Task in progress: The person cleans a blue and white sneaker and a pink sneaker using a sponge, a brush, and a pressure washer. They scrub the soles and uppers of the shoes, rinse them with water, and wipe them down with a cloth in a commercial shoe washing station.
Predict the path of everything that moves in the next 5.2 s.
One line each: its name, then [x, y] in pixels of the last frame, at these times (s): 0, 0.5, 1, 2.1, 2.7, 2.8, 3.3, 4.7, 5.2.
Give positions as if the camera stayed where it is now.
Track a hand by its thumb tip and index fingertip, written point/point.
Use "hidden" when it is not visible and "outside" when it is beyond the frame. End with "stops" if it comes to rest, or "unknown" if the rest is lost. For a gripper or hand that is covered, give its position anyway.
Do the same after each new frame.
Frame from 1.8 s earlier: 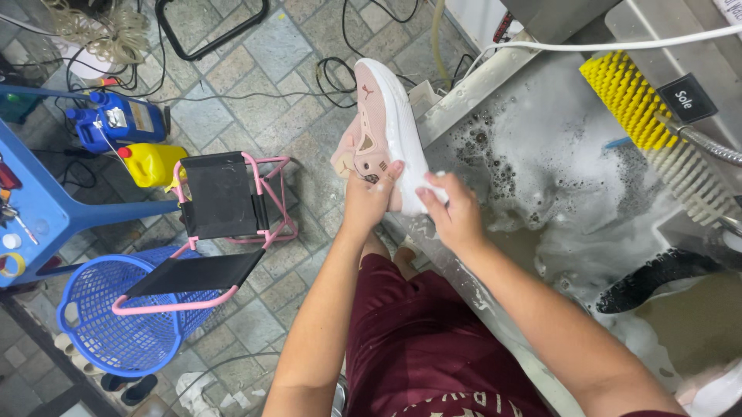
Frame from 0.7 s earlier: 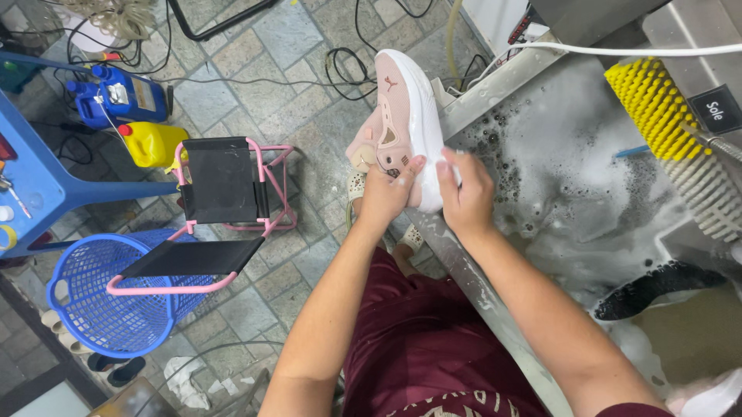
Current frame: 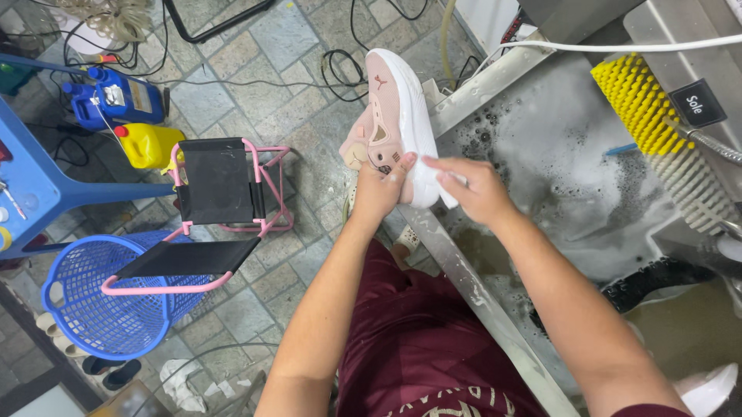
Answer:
pink sneaker with white sole: [393, 125] [401, 125] [408, 126] [393, 112] [407, 90] [412, 110] [441, 129] [414, 133] [406, 114]
small white sponge: [449, 191] [456, 146] [475, 126] [469, 110] [474, 99] [479, 115] [492, 118] [467, 138] [516, 207]
left hand: [412, 158]/[409, 150] [429, 170]/[428, 173] [439, 141]/[431, 165] [435, 119]/[429, 125] [437, 103]/[443, 98] [444, 144]/[447, 111] [475, 94]/[470, 91] [389, 167]/[398, 114] [370, 169]/[356, 128]
right hand: [438, 178]/[427, 165] [449, 148]/[456, 132] [464, 124]/[470, 118] [460, 99]/[465, 100] [470, 93]/[472, 88] [478, 93]/[478, 91] [481, 118]/[496, 116] [452, 141]/[474, 123] [508, 204]/[526, 194]

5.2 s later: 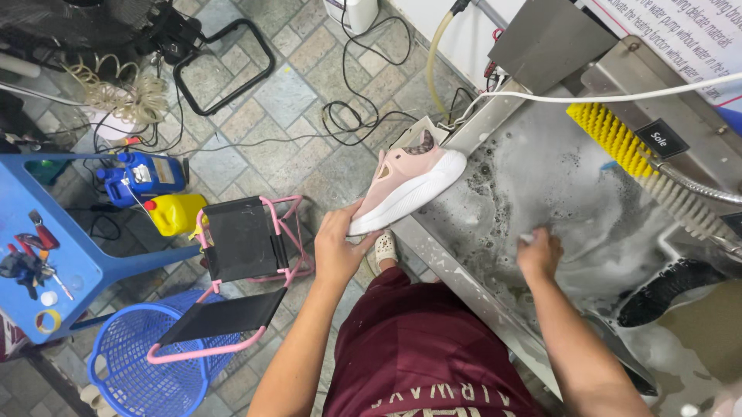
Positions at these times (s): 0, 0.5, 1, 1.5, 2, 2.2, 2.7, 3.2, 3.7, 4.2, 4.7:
pink sneaker with white sole: [406, 183] [411, 180] [412, 173] [407, 175] [412, 175] [411, 176] [413, 176] [422, 177] [438, 176] [455, 172] [473, 169]
small white sponge: [526, 239] [480, 166] [385, 218] [401, 201] [414, 201] [429, 185] [409, 202] [399, 237] [436, 238] [480, 237] [499, 238]
left hand: [380, 235]/[363, 203] [389, 233]/[371, 205] [385, 233]/[378, 205] [388, 233]/[376, 212] [390, 234]/[381, 216] [390, 234]/[381, 216] [390, 237]/[377, 213] [396, 246]/[387, 232] [429, 245]/[422, 229] [463, 242]/[462, 225] [483, 242]/[486, 226]
right hand: [517, 237]/[534, 225] [468, 184]/[481, 169] [379, 235]/[381, 218] [398, 210]/[401, 195] [407, 206]/[412, 192] [418, 197]/[421, 182] [401, 212]/[404, 199] [396, 248]/[396, 234] [426, 249]/[432, 235] [468, 247]/[480, 234] [491, 247]/[502, 235]

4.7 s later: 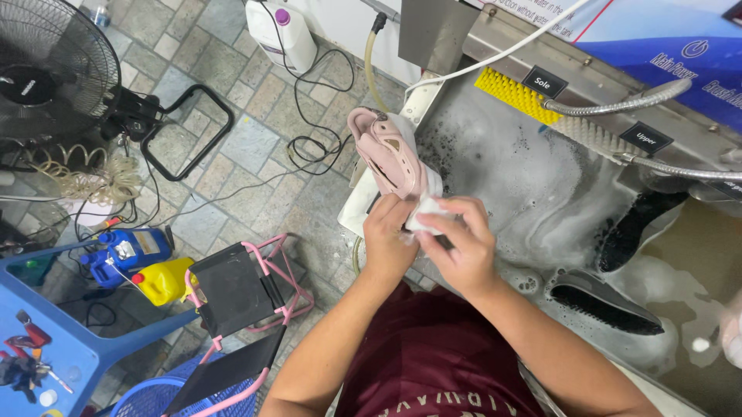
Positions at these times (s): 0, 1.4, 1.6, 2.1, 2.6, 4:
pink sneaker with white sole: [393, 160] [384, 156] [380, 154] [376, 153] [371, 155] [353, 177]
small white sponge: [429, 214] [438, 188] [421, 201] [437, 219] [439, 201] [342, 224]
left hand: [425, 223]/[419, 207] [425, 206]/[418, 194] [422, 205]/[415, 193] [419, 206]/[407, 195] [410, 214]/[400, 199] [343, 241]/[331, 225]
right hand: [426, 225]/[428, 210] [431, 187]/[434, 175] [420, 210]/[423, 198] [429, 235]/[418, 198] [425, 214]/[430, 188] [340, 239]/[341, 224]

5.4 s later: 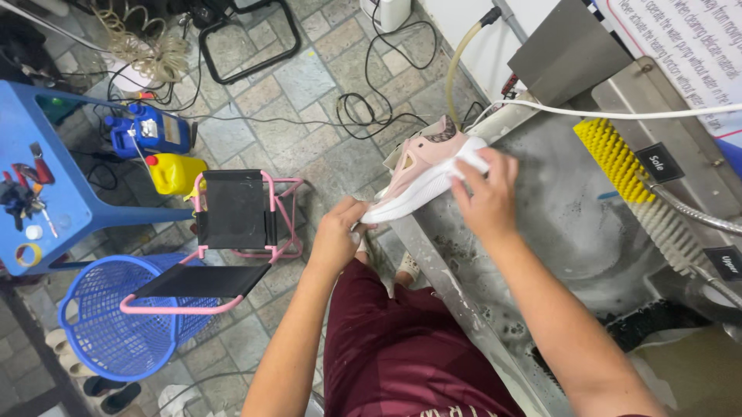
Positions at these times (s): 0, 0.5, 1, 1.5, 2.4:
pink sneaker with white sole: [420, 174] [440, 164] [441, 167] [448, 179] [523, 195]
small white sponge: [471, 160] [402, 214] [535, 208] [511, 198] [591, 241]
left hand: [374, 225]/[373, 204] [382, 228]/[385, 205] [391, 228]/[392, 204] [420, 241]/[403, 221] [539, 260]/[551, 231]
right hand: [448, 180]/[453, 165] [399, 230]/[395, 213] [531, 206]/[548, 202] [512, 201]/[516, 193] [570, 245]/[585, 235]

